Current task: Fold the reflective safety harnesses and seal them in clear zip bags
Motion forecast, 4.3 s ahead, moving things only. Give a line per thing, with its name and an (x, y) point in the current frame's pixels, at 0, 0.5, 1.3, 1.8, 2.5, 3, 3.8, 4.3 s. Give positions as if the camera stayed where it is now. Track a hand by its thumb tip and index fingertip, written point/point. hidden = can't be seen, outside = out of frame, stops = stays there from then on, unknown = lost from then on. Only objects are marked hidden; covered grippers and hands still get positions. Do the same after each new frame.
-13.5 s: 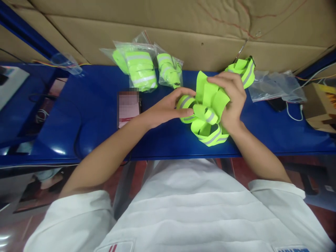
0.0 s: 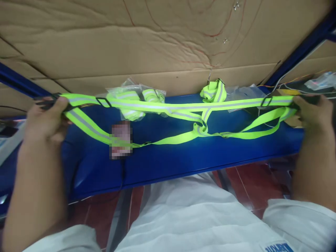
neon green reflective safety harness: (195, 122) (194, 121) (197, 125) (196, 124) (199, 128) (202, 125) (199, 106) (189, 99)
left hand: (72, 102)/(53, 104) (106, 82)/(92, 67) (183, 118)/(184, 121) (176, 117)/(187, 114) (191, 132)/(187, 133) (193, 127)/(197, 127) (182, 89)/(190, 90) (188, 92)/(193, 68)

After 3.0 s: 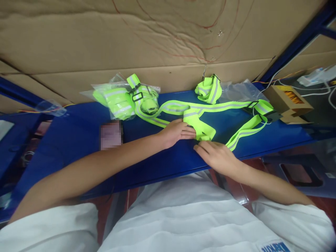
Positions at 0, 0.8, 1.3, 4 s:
neon green reflective safety harness: (197, 123) (194, 104) (183, 96) (113, 88)
left hand: (188, 125)/(192, 125) (175, 85)/(184, 86) (180, 88)/(185, 61) unknown
right hand: (203, 147)/(198, 150) (203, 143)/(199, 131) (191, 122)/(191, 121) (133, 131)/(129, 101)

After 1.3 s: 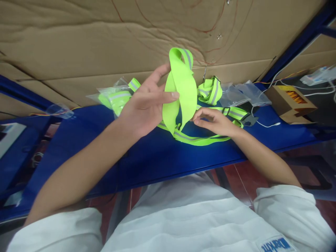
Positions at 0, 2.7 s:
neon green reflective safety harness: (183, 98) (117, 92)
right hand: (191, 123)/(191, 122) (136, 132)/(132, 103)

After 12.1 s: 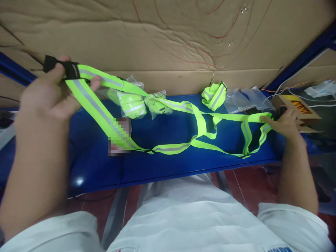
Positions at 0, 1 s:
left hand: (59, 65)/(66, 60) (84, 83)/(84, 77)
right hand: (262, 111)/(282, 106) (203, 145)/(198, 136)

